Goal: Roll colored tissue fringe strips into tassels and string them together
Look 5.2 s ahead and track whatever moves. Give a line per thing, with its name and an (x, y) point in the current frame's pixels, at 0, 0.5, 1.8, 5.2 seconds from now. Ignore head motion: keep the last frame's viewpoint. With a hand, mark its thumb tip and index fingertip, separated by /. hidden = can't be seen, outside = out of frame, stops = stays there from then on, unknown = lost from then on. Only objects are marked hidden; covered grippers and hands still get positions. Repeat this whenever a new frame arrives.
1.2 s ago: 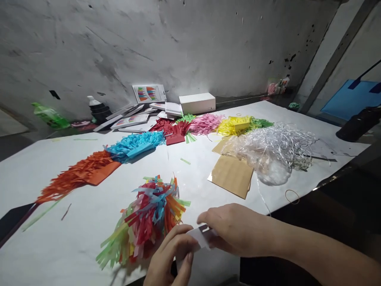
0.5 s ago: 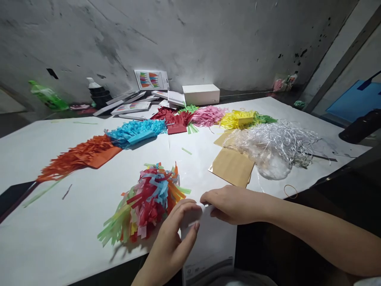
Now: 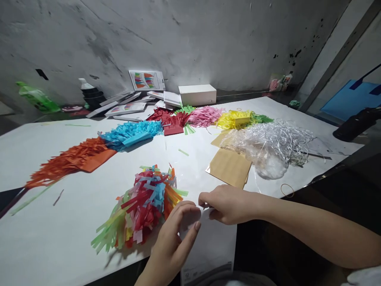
flat brown paper packet: (229, 168) (229, 168) (229, 168) (222, 201)
left hand: (197, 221)/(200, 214) (194, 218)/(188, 204) (197, 215)/(195, 205) unknown
right hand: (212, 216)/(202, 209) (211, 225)/(219, 221) (205, 220)/(213, 215) (238, 179)/(234, 171)

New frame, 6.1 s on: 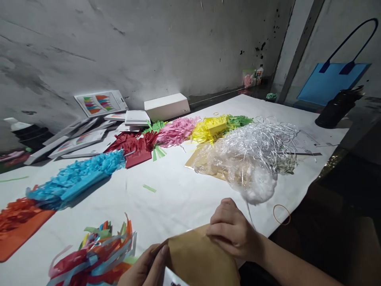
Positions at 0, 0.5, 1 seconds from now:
flat brown paper packet: (199, 259) (201, 241) (201, 241)
right hand: (211, 232)/(206, 235) outside outside

